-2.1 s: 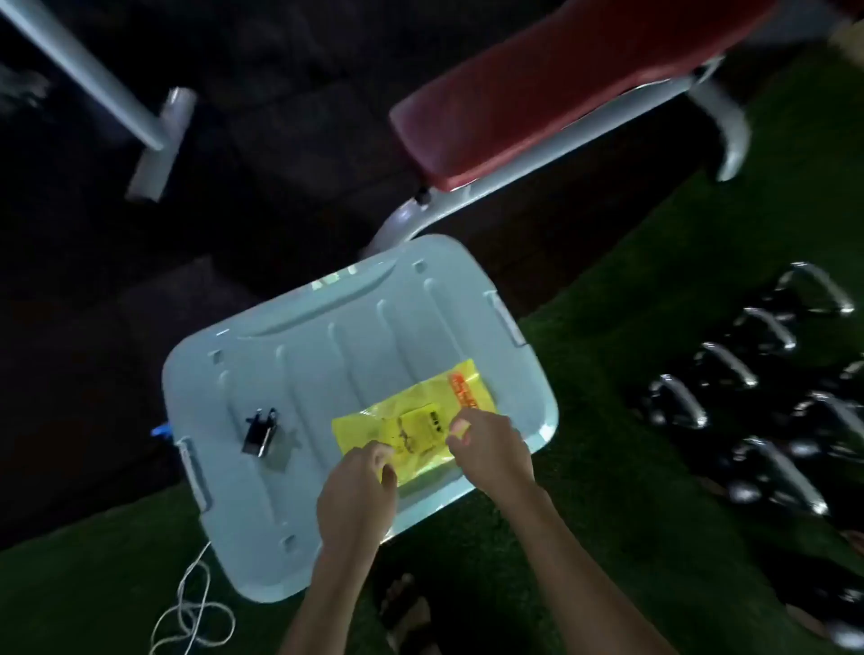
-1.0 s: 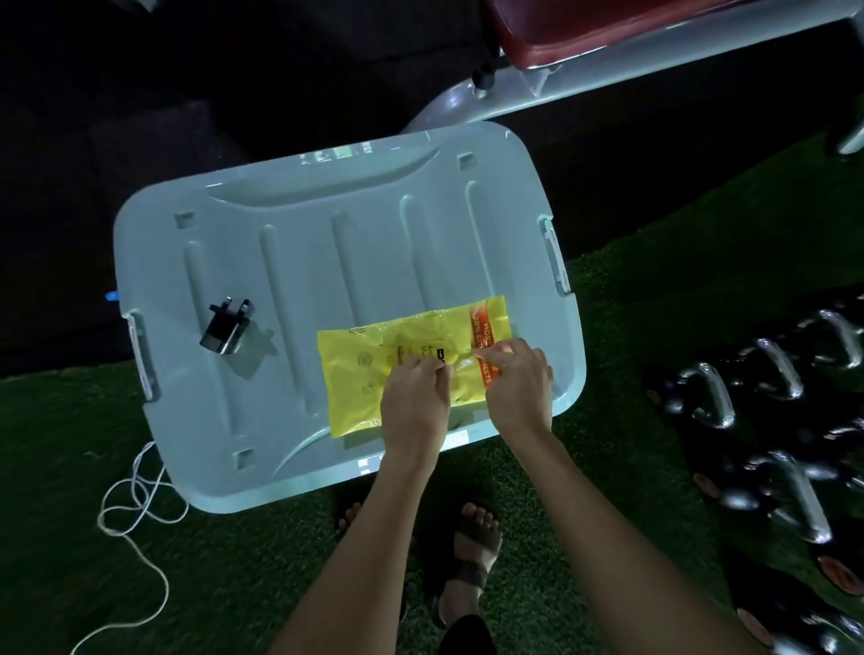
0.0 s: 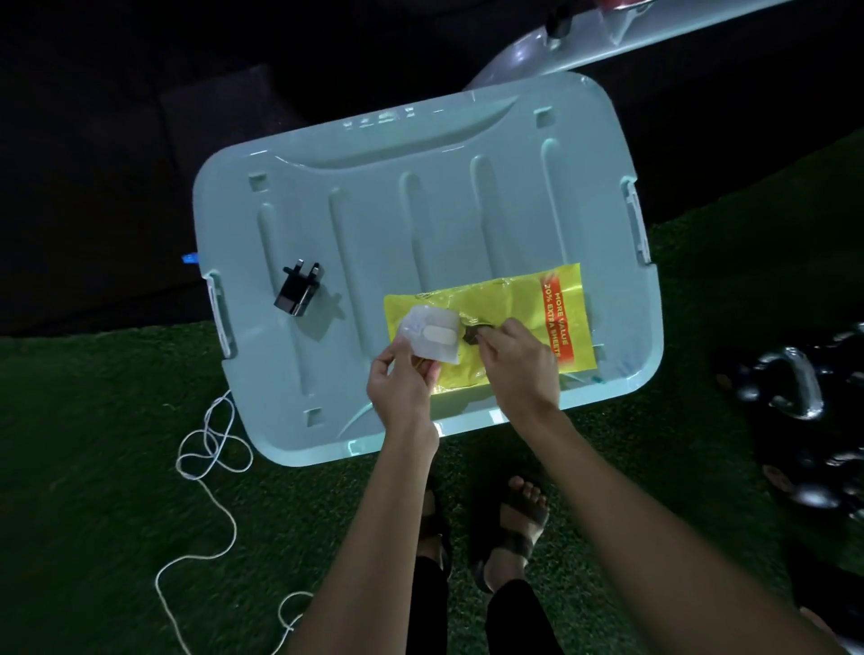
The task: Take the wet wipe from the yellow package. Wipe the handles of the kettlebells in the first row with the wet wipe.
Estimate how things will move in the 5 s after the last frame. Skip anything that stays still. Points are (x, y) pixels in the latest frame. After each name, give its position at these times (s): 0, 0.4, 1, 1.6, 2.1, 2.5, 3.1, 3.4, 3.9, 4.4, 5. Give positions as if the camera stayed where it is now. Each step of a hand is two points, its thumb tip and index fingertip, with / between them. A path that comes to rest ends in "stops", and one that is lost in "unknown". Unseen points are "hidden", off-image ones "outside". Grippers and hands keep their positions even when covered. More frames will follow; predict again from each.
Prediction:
yellow wet wipe package: (489, 324) (493, 329) (504, 329) (495, 326) (488, 322) (490, 325) (476, 325) (464, 301) (464, 301) hidden hidden
white wet wipe: hidden (486, 336) (543, 274) (586, 334) (574, 330) (582, 318) (644, 380) outside outside (841, 393) (829, 389)
left hand: (403, 339)/(409, 344) (396, 341)/(404, 345) (422, 316)/(425, 323) (554, 385)/(535, 324) (559, 380)/(539, 320) (496, 353)/(512, 327) (592, 385)/(613, 332) (808, 441)/(847, 394) (820, 391)/(845, 368) (799, 372)/(832, 359) (792, 371)/(813, 363)
right hand: (483, 342)/(484, 340) (508, 337)/(503, 337) (605, 270)/(605, 272) (605, 326)/(611, 326) (565, 342)/(588, 331) (595, 348)/(595, 337) (646, 387)/(653, 369) outside outside (842, 395)/(853, 388) (838, 394)/(825, 385)

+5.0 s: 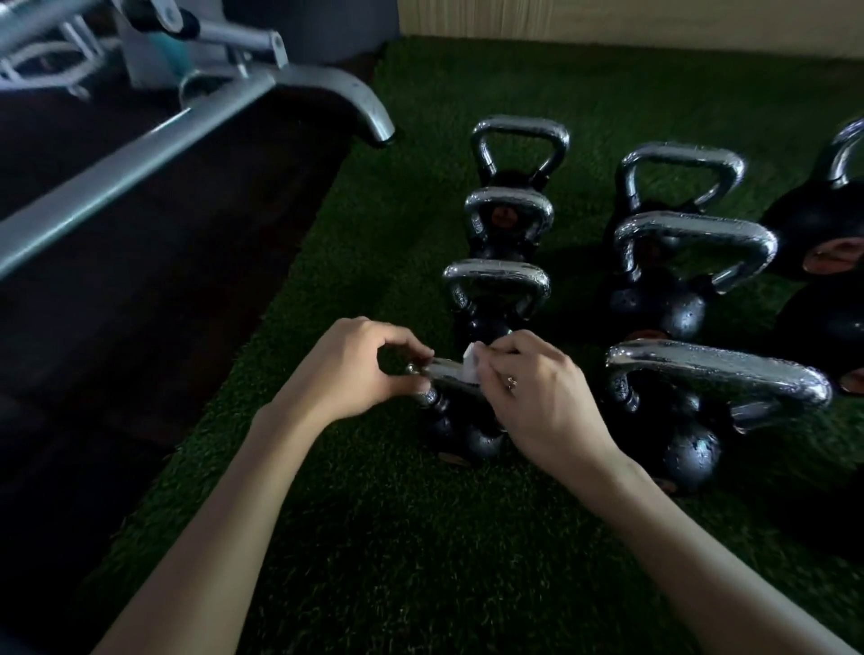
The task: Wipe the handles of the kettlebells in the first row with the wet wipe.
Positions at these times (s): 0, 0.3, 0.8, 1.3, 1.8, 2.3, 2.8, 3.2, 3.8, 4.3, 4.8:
white wet wipe: (473, 361) (464, 372) (474, 370) (488, 383) (473, 384) (465, 395) (534, 360) (498, 346) (460, 361) (447, 372) (430, 377)
small black kettlebell with chrome handle: (462, 409) (460, 408) (463, 409) (457, 409) (444, 408) (427, 406) (469, 413) (475, 416) (471, 412) (476, 416) (479, 414)
left hand: (430, 388)/(434, 355) (442, 377)/(445, 348) (444, 382)/(448, 356) (427, 380)/(435, 351) (384, 382)/(396, 351) (370, 383)/(376, 350) (450, 383)/(462, 347) (474, 349)/(480, 335) (445, 371)/(445, 352) (436, 384)/(447, 357) (418, 394)/(419, 367)
right hand: (479, 357)/(470, 360) (461, 369)/(457, 359) (482, 383)/(474, 370) (494, 388)/(485, 364) (487, 391)/(488, 370) (473, 404)/(479, 386) (543, 380)/(534, 360) (507, 365)/(505, 350) (491, 383)/(490, 351) (503, 394)/(500, 363) (521, 408)/(517, 381)

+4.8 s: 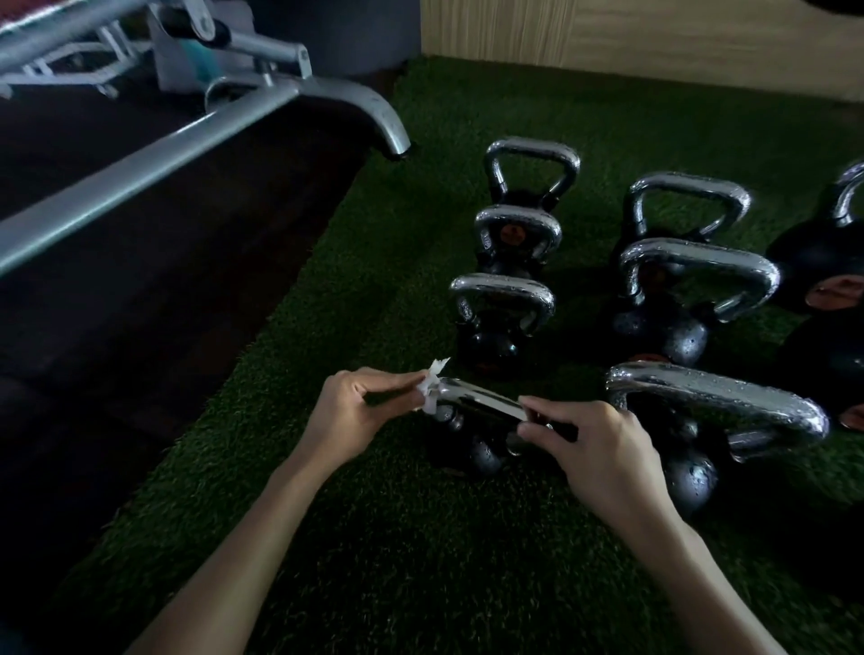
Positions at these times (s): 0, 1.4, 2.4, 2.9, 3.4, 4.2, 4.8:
white wet wipe: (432, 386) (448, 358) (489, 443) (471, 412) (518, 413) (466, 377) (423, 382)
small black kettlebell with chrome handle: (478, 425) (468, 412) (476, 410) (480, 418) (487, 415) (440, 424) (426, 429)
left hand: (419, 402)/(422, 375) (451, 368)/(444, 359) (485, 465)/(480, 438) (462, 430)/(460, 414) (495, 424)/(481, 382) (427, 422)/(405, 351) (408, 436)/(394, 361)
right hand: (519, 422)/(517, 395) (498, 458)/(500, 422) (512, 456)/(503, 417) (512, 442)/(510, 384) (532, 422)/(538, 400) (476, 380)/(484, 376) (436, 390)/(424, 374)

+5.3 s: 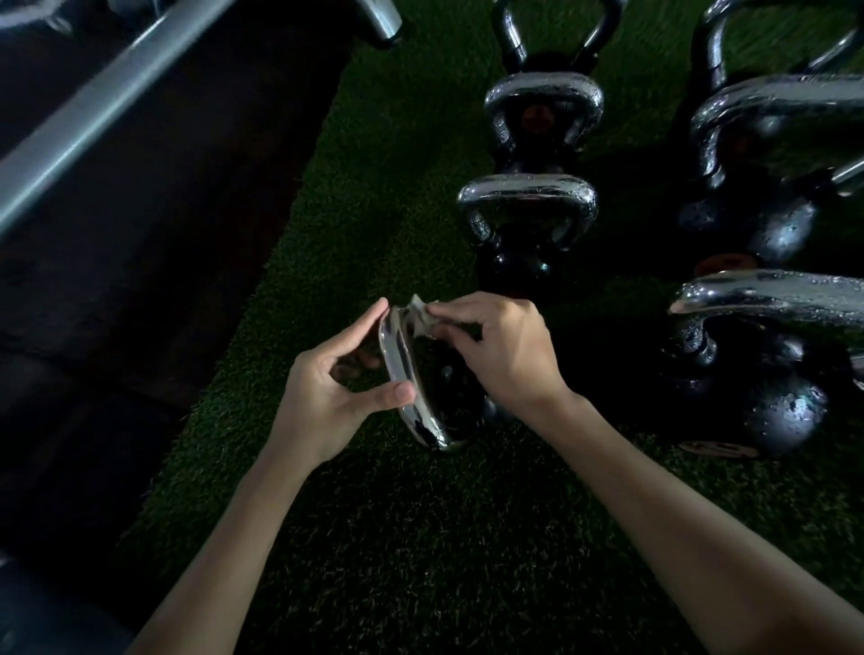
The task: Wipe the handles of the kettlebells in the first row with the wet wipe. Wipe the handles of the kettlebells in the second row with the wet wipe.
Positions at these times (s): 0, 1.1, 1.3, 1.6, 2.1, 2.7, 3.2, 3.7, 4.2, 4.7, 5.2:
white wet wipe: (423, 317) (428, 422) (459, 417) (448, 412) (442, 417) (421, 361) (421, 338) (450, 333) (566, 337) (540, 351) (540, 388)
small black kettlebell with chrome handle: (437, 381) (440, 374) (448, 374) (443, 375) (441, 378) (436, 382) (427, 379) (443, 374) (496, 378) (495, 379) (482, 388)
left hand: (419, 395)/(389, 304) (405, 379)/(379, 297) (418, 384)/(390, 296) (415, 382)/(390, 294) (415, 389)/(389, 295) (417, 388)/(391, 299) (412, 387)/(387, 300) (434, 378)/(406, 289) (484, 374)/(520, 265) (450, 390)/(446, 331) (422, 365)/(429, 318)
right hand: (441, 322)/(431, 301) (445, 422)/(427, 405) (478, 413)/(461, 397) (461, 406)/(438, 402) (441, 414)/(424, 404) (428, 361)/(420, 344) (432, 348)/(418, 341) (462, 337)/(449, 325) (574, 347)/(587, 289) (542, 351)/(526, 279) (545, 389)/(541, 325)

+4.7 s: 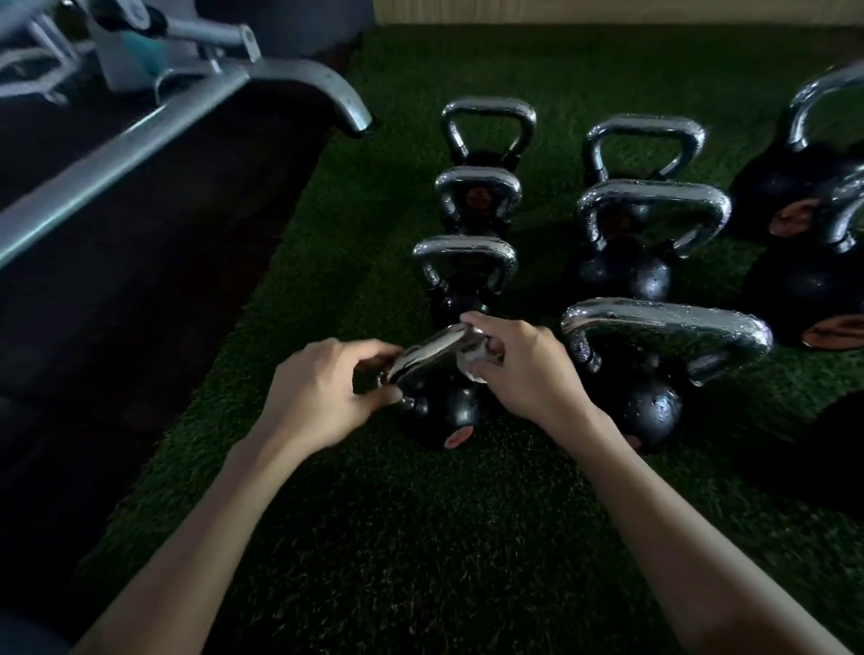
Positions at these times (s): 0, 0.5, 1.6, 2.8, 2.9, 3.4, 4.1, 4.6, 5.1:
white wet wipe: (474, 361) (473, 386) (467, 221) (478, 237) (462, 234) (466, 238) (465, 253) (498, 204) (470, 184)
small black kettlebell with chrome handle: (464, 280) (464, 280) (465, 259) (454, 261) (450, 259) (442, 257) (434, 261) (456, 249) (458, 243)
left hand: (405, 389)/(403, 345) (384, 372)/(389, 335) (436, 237)/(431, 226) (459, 246)/(460, 231) (457, 243)/(454, 230) (426, 246)/(425, 239) (391, 263)/(399, 239) (436, 244)/(447, 224) (456, 194)/(463, 176)
right hand: (475, 360)/(462, 307) (477, 387)/(473, 339) (469, 216)/(468, 212) (501, 237)/(485, 219) (488, 232)/(468, 217) (487, 236)/(473, 225) (473, 258)/(473, 242) (495, 217)/(496, 206) (473, 191)/(470, 197)

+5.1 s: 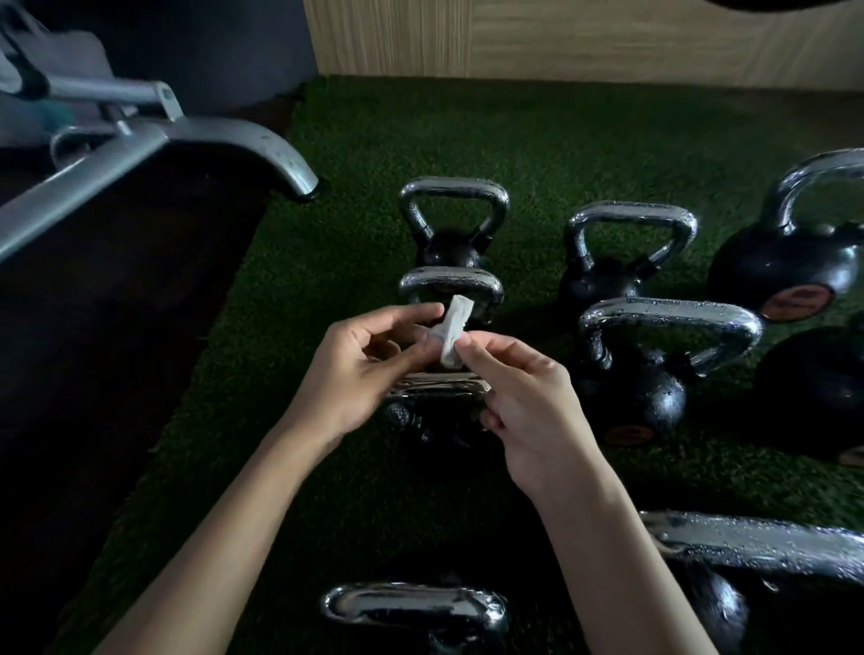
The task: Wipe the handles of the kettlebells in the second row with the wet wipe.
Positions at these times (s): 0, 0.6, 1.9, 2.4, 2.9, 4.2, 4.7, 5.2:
white wet wipe: (454, 330) (423, 377) (430, 395) (411, 380) (438, 359) (453, 432) (411, 419) (454, 356)
small black kettlebell with chrome handle: (443, 416) (441, 418) (484, 407) (452, 397) (444, 405) (456, 404) (444, 410) (446, 421)
left hand: (435, 345)/(441, 314) (421, 380)/(436, 371) (427, 399)/(426, 378) (411, 382)/(406, 367) (441, 358)/(441, 351) (447, 439)/(450, 415) (413, 423)/(417, 405) (425, 386)/(435, 354)
right hand: (459, 344)/(454, 346) (453, 400)/(452, 380) (518, 406)/(520, 399) (495, 429)/(484, 394) (441, 434)/(460, 433) (462, 433)/(475, 415) (444, 436)/(464, 358) (464, 377)/(465, 337)

